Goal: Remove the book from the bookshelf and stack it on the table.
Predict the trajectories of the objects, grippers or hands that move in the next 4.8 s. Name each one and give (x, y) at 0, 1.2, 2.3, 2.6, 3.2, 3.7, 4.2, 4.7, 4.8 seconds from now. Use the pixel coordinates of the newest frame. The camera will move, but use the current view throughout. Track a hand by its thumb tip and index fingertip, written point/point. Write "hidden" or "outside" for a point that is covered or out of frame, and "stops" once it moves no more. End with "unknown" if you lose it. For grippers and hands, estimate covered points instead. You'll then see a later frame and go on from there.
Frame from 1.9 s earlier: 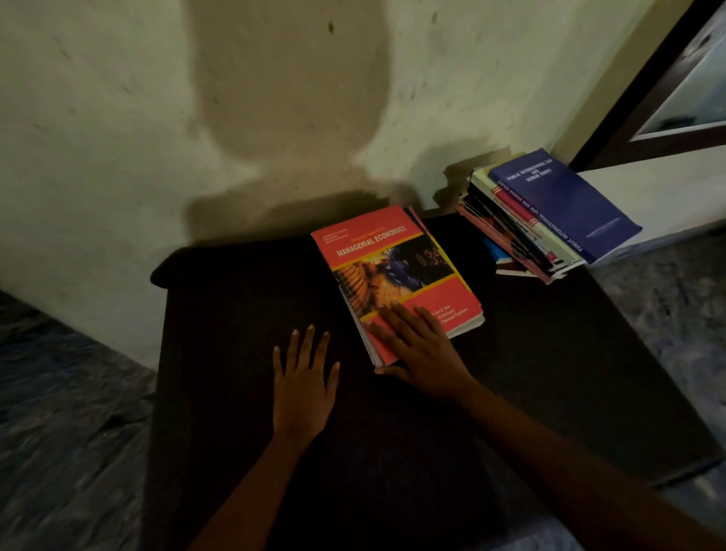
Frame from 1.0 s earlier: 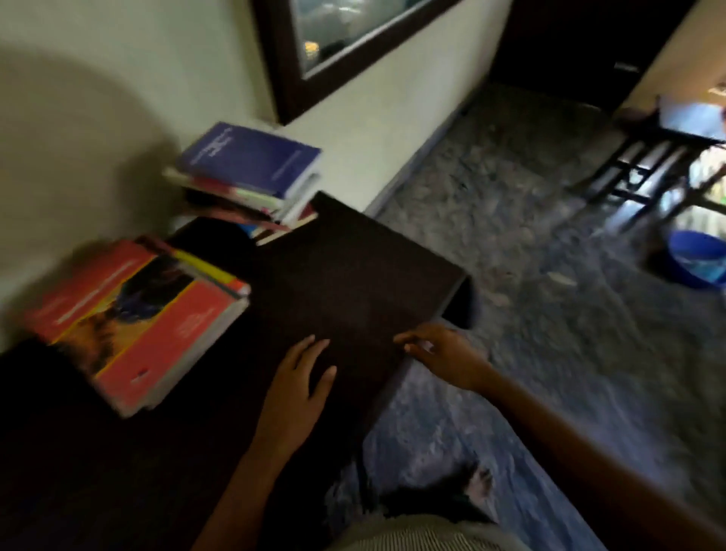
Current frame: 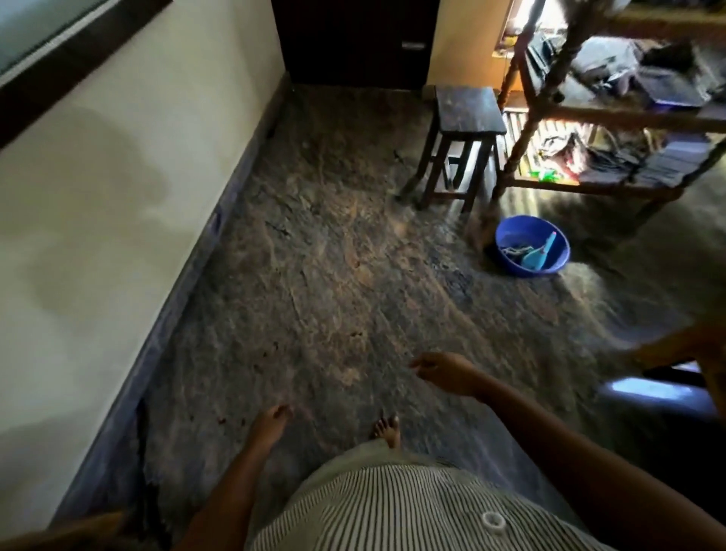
dark blue and orange Engineering Physics book: hidden outside outside outside outside outside outside (296, 157) (345, 185)
green and black System Software book: hidden outside outside outside outside outside outside (225, 95) (258, 128)
left hand: (290, 414)/(288, 414) outside outside outside outside outside outside (315, 164)/(305, 179) (360, 186)/(360, 205)
right hand: (417, 370)/(411, 364) outside outside outside outside outside outside (225, 108)/(205, 122) (253, 138)/(235, 155)

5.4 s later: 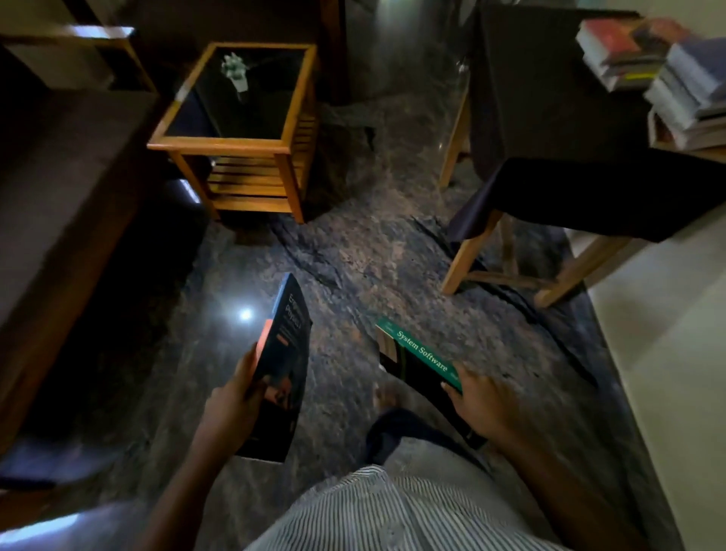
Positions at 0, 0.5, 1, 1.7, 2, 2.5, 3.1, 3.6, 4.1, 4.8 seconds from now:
dark blue and orange Engineering Physics book: (282, 369) (321, 127) outside outside outside outside outside outside outside hidden
green and black System Software book: (425, 375) (406, 163) (413, 15) outside outside outside outside outside outside hidden
left hand: (264, 374)/(254, 335) (304, 150)/(298, 122) (355, 9)/outside outside outside (631, 5)/(634, 24) outside/(632, 1) outside/(630, 5) (518, 55)/(531, 56) (436, 273)/(435, 285)
right hand: (439, 377)/(449, 356) (415, 164)/(424, 156) (423, 20)/(439, 20) outside outside outside outside/(621, 12) (592, 9)/(605, 30) (506, 64)/(523, 70) (373, 301)/(379, 313)

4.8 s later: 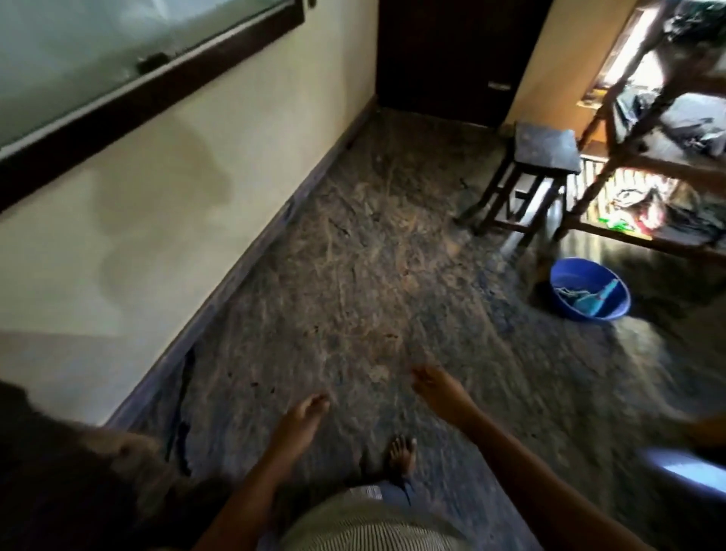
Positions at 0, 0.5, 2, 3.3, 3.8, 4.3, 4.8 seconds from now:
brown Applied Costing book: hidden hidden outside outside outside (316, 47) (414, 242)
blue and yellow Mathematics II book: hidden hidden outside outside outside (326, 8) (322, 182)
left hand: (325, 403)/(330, 395) (420, 233)/(420, 235) outside outside outside (331, 67)/(303, 50) (429, 236)/(431, 255)
right hand: (414, 382)/(409, 374) (527, 307)/(525, 314) outside outside outside (312, 41)/(290, 39) (310, 206)/(294, 223)

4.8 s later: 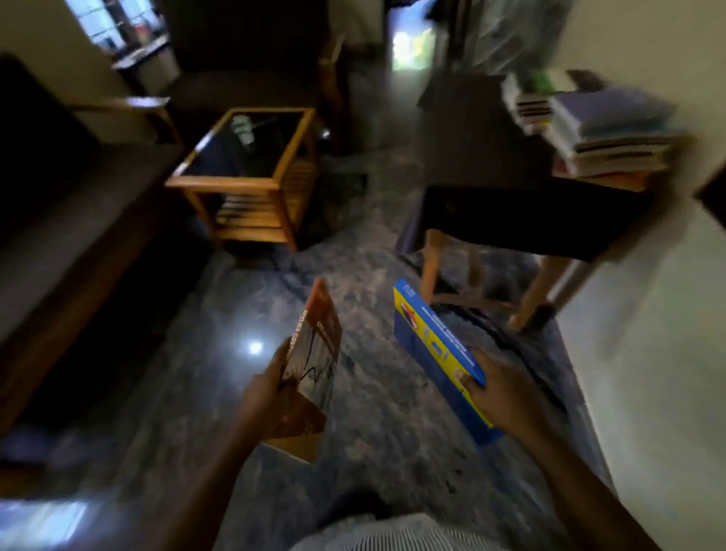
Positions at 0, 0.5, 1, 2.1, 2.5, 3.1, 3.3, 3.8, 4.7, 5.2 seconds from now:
brown Applied Costing book: (310, 369) (234, 330) (298, 157) (466, 17) (542, 54) (531, 65) (531, 65) hidden hidden hidden
blue and yellow Mathematics II book: (442, 361) (318, 241) (352, 157) (466, 6) (523, 4) (535, 45) (538, 47) (537, 45) (491, 58) hidden
left hand: (292, 374)/(288, 332) (226, 327)/(212, 310) (288, 155)/(286, 138) (464, 14)/(478, 3) (538, 42)/(555, 43) (536, 49)/(542, 59) (536, 46)/(546, 57) (537, 60)/(541, 62) (386, 147)/(394, 159) (357, 266)/(365, 278)
right hand: (456, 372)/(461, 349) (339, 252)/(338, 241) (371, 177)/(374, 172) (460, 17)/(478, 9) (500, 14)/(521, 1) (531, 48)/(542, 50) (534, 51)/(541, 56) (512, 60)/(527, 69) (369, 152)/(376, 160) (291, 275)/(295, 287)

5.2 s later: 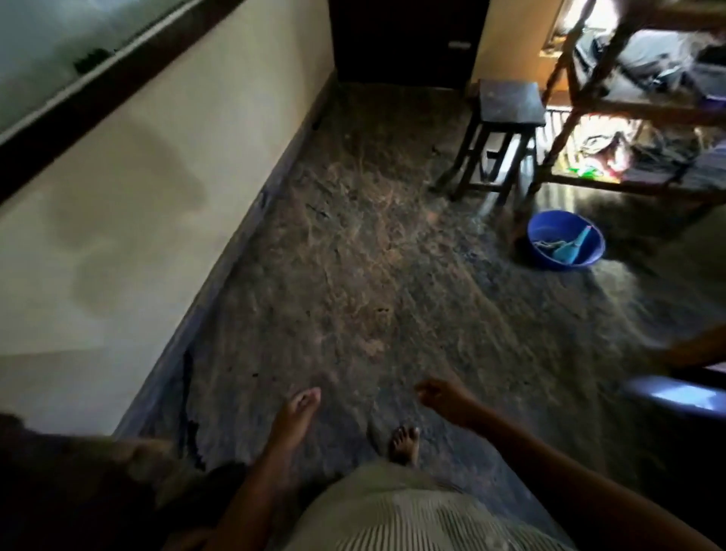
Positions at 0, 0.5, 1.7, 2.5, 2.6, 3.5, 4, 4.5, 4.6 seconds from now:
left hand: (326, 389)/(320, 395) (413, 229)/(413, 230) outside outside outside outside outside outside outside
right hand: (420, 396)/(416, 389) (537, 294)/(535, 301) outside outside outside outside outside outside outside

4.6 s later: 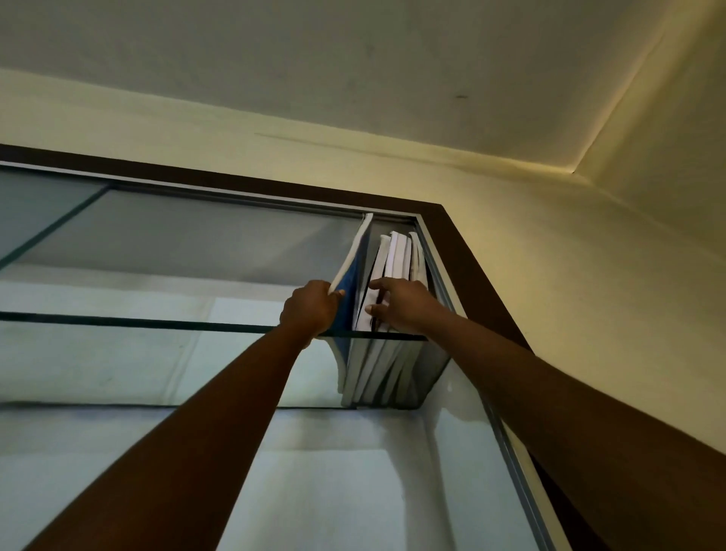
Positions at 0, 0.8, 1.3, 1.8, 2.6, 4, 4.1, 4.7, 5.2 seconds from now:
thin blue notebook: (347, 292) (341, 295) (339, 290) (367, 268) (449, 219) hidden hidden hidden hidden
purple-blue notebook with train picture: (365, 309) (359, 311) (367, 301) (392, 274) (506, 252) hidden hidden hidden hidden
left hand: (343, 284)/(334, 295) (337, 290)/(332, 285) (334, 287)/(326, 263) (371, 280)/(362, 254) (433, 251)/(426, 209) unknown
right hand: (362, 305)/(365, 279) (346, 286)/(353, 281) (355, 300)/(364, 294) (376, 259)/(388, 260) (506, 262)/(496, 246) unknown

